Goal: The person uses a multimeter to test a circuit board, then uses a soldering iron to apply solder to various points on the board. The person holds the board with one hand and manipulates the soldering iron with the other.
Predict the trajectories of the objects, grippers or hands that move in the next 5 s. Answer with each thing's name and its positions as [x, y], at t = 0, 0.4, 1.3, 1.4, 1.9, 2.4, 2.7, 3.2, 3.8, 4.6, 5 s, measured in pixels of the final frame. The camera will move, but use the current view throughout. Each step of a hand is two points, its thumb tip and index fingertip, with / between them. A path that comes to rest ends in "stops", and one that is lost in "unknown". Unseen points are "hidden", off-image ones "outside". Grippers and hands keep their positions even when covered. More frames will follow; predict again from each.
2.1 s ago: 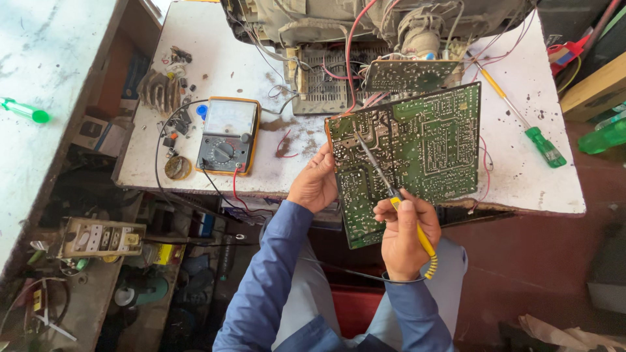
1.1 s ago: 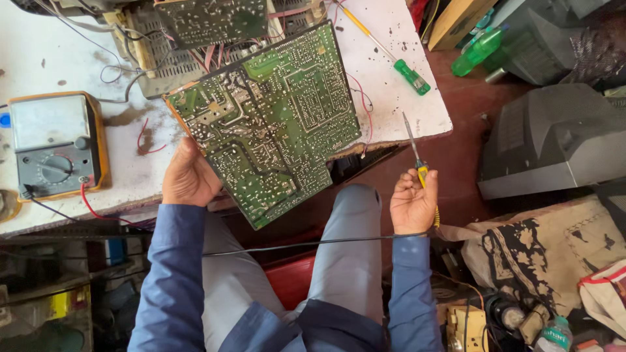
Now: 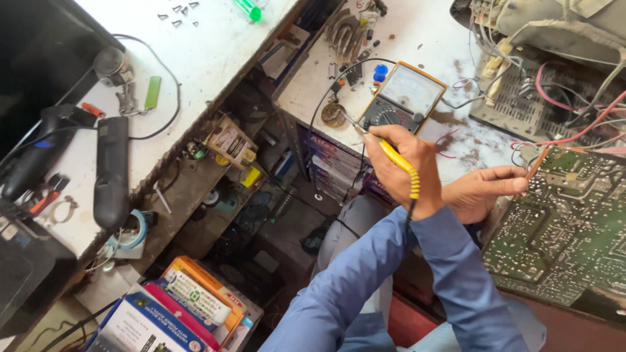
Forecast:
large green circuit board: [567, 227] [602, 232] [600, 234] [600, 233] [602, 234] [594, 232] [596, 231] [589, 226] [591, 230] stops
yellow-handled soldering iron: [381, 144] [390, 140] [575, 267] [573, 266] [572, 266] [568, 267] [566, 266] outside [585, 290] [567, 262] [569, 264]
left hand: [516, 175]/[526, 172] [517, 188]/[528, 184] [515, 182]/[536, 175] [513, 182]/[535, 176] [515, 183]/[535, 175] [511, 185]/[531, 172] [510, 185]/[531, 171] [506, 177]/[527, 172] [507, 177]/[530, 174] [507, 184]/[527, 173] [506, 184]/[526, 169]
right hand: [370, 139]/[373, 132] [376, 134]/[380, 127] [599, 281]/[589, 262] [598, 279]/[587, 261] [596, 277]/[582, 261] [592, 278]/[583, 262] [585, 277]/[581, 260] outside [608, 310]/[599, 288] [592, 273]/[579, 256] [592, 277]/[584, 258]

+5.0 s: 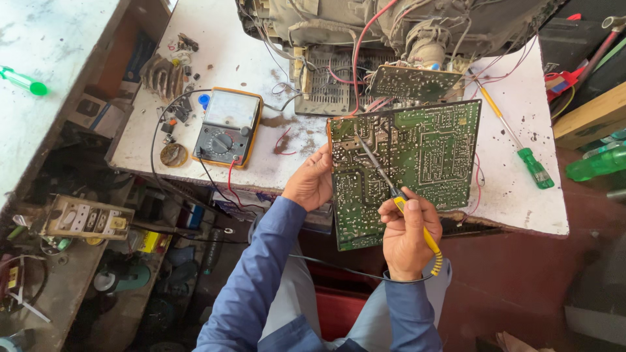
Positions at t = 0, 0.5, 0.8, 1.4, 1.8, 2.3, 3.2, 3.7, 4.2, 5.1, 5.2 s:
large green circuit board: [403, 169] [403, 170] [401, 168] [403, 168] [404, 170] [401, 168] [390, 169] [409, 170] stops
yellow-handled soldering iron: [399, 201] [399, 201] [393, 201] [396, 204] [400, 205] [396, 209] [519, 267] [407, 207] [392, 211] stops
left hand: [327, 159]/[345, 139] [327, 157]/[345, 140] [327, 156]/[345, 139] [327, 158]/[345, 138] [329, 157]/[346, 139] [327, 158]/[342, 140] [316, 146]/[325, 133] [329, 152]/[351, 143] stops
right hand: [415, 205]/[407, 192] [407, 204]/[406, 188] [393, 207]/[399, 191] [398, 209]/[401, 195] [416, 206]/[407, 194] [407, 216]/[405, 201] [540, 278]/[526, 262] [422, 210]/[415, 196] [392, 220]/[398, 204] stops

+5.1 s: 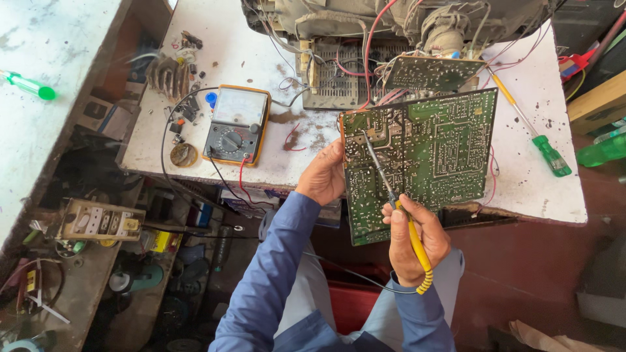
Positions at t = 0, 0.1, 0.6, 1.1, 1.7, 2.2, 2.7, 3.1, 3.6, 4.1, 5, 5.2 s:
large green circuit board: [417, 161] [417, 161] [416, 160] [418, 160] [416, 160] [417, 161] [394, 154] [389, 153] [417, 157] stops
yellow-handled soldering iron: [398, 204] [398, 204] [398, 203] [401, 203] [399, 203] [399, 204] [525, 254] [531, 264] [394, 207] [391, 201] [386, 205] [387, 205]
left hand: [338, 144]/[359, 136] [337, 144]/[359, 136] [337, 143]/[357, 137] [336, 145]/[359, 135] [336, 143]/[358, 135] [338, 145]/[360, 135] [322, 141]/[336, 128] [316, 142]/[337, 130] [331, 143]/[353, 135] [334, 143]/[357, 131] stops
right hand: [398, 212]/[405, 197] [399, 213]/[406, 197] [400, 212]/[406, 197] [412, 208]/[410, 194] [406, 209]/[406, 194] [409, 210]/[408, 196] [542, 261]/[522, 257] [548, 270]/[533, 258] [395, 215]/[403, 200] [392, 210]/[398, 194] [396, 211]/[397, 196] [389, 215]/[395, 198]

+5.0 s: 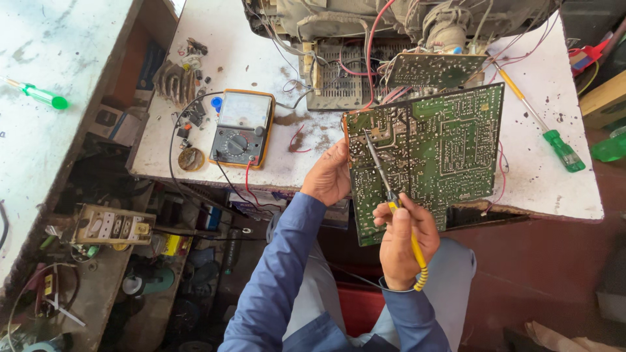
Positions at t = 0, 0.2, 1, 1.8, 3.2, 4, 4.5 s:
large green circuit board: [424, 157] [424, 158] [422, 158] [424, 159] [401, 156] [419, 158] [421, 159]
yellow-handled soldering iron: [393, 205] [394, 206] [399, 205] [400, 206] [539, 260] [396, 206] [402, 206]
left hand: [342, 145]/[363, 135] [342, 145]/[362, 134] [342, 145]/[362, 134] [343, 146]/[364, 134] [324, 151]/[339, 137] [338, 147]/[360, 134] [340, 146]/[359, 136]
right hand: [404, 212]/[404, 196] [396, 216]/[402, 199] [408, 213]/[409, 198] [409, 214]/[407, 199] [559, 267]/[542, 248] [397, 213]/[403, 196] [403, 213]/[408, 197]

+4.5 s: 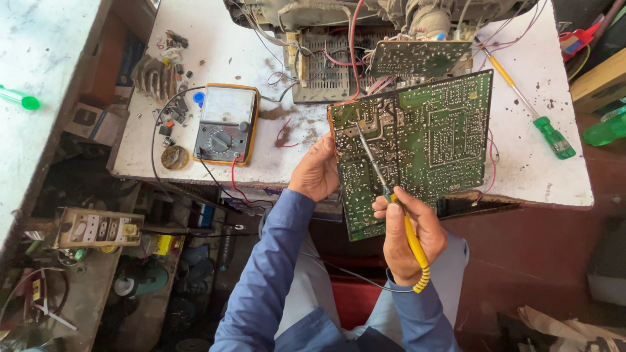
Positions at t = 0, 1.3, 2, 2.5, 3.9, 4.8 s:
yellow-handled soldering iron: [392, 198] [455, 214] [385, 196] stops
right hand: [393, 206]/[398, 189] [473, 224]/[469, 209] [388, 204]/[392, 187] [390, 203]/[391, 187] [403, 198]/[397, 182] [394, 203]/[393, 187]

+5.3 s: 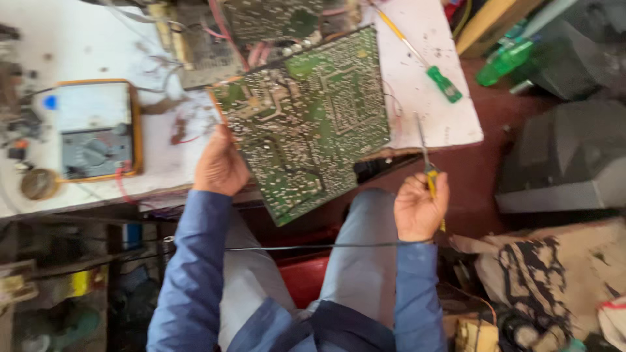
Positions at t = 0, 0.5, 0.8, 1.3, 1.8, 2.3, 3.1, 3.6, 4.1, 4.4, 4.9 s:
large green circuit board: [305, 120] [306, 119] [320, 120] [318, 122] stops
yellow-handled soldering iron: [431, 175] [407, 176] [311, 172] [297, 175] [304, 173] [304, 172] [442, 180] [312, 170] [319, 164] stops
left hand: [219, 127]/[232, 112] [218, 130]/[228, 111] [226, 126]/[252, 104] [226, 128]/[252, 107] [227, 125]/[252, 105] [230, 126]/[253, 107] stops
right hand: [444, 173]/[429, 171] [423, 181]/[410, 170] [315, 179]/[315, 159] [299, 180]/[300, 163] [307, 180]/[306, 161] [314, 175]/[310, 159] [455, 177]/[441, 177] [322, 172]/[317, 158] [334, 159]/[320, 152] stops

